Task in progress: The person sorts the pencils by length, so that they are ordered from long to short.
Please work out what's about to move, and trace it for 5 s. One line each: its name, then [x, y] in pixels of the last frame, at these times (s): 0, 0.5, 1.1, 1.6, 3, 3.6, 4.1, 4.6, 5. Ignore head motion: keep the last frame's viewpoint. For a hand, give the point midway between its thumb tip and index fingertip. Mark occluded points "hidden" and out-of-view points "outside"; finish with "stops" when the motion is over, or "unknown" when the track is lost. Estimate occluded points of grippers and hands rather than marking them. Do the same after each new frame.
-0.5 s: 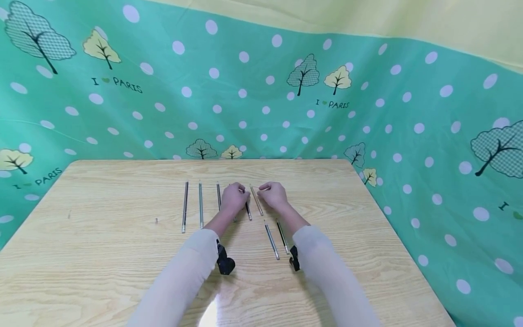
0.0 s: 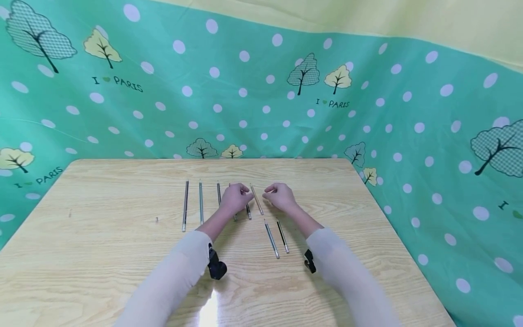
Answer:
light blue pencil: [271, 239] [271, 239] [271, 239] [271, 239] [261, 236] [261, 235] [260, 233] [256, 230] [247, 225]
short black pencil: [283, 235] [283, 235] [283, 235] [283, 235] [285, 234] [285, 233] [284, 230] [283, 229] [281, 225]
left hand: [248, 194] [253, 202] [260, 223] [263, 231] [262, 228] [262, 228] [262, 225] [256, 220] [247, 213]
right hand: [261, 194] [264, 199] [269, 212] [275, 224] [275, 228] [275, 227] [276, 225] [274, 222] [272, 217]

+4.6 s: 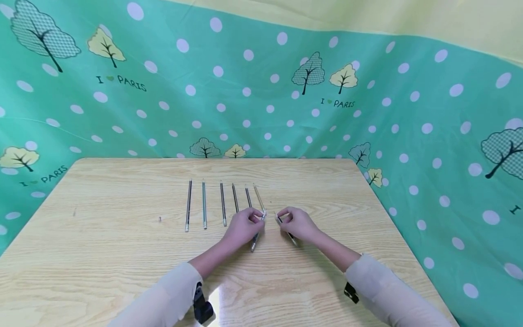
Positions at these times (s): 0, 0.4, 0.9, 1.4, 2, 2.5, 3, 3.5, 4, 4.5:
light blue pencil: [259, 231] [251, 226] [242, 219] [240, 215] [241, 214] [241, 213] [241, 213] [245, 212] stops
short black pencil: [287, 230] [284, 226] [276, 217] [263, 213] [252, 214] stops
left hand: [260, 221] [251, 214] [240, 207] [238, 204] [237, 203] [237, 202] [239, 201] stops
right hand: [277, 223] [275, 218] [267, 207] [255, 202] [245, 202] stops

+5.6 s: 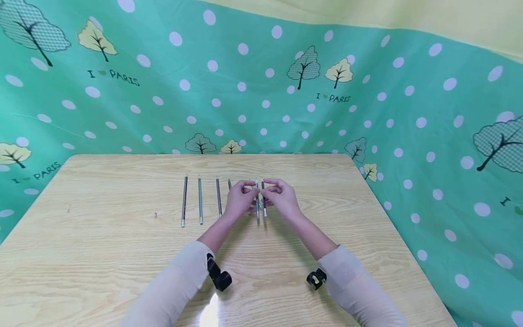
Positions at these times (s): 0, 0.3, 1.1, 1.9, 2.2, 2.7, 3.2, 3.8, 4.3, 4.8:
light blue pencil: [257, 199] [264, 197] stops
short black pencil: [264, 198] [266, 196] [277, 189] [282, 188] [285, 188] [285, 189] [282, 192] [278, 192] [273, 192] [271, 192]
right hand: [259, 186] [262, 184] [274, 178] [279, 177] [282, 177] [283, 178] [279, 182] [273, 183] [267, 184] [264, 184]

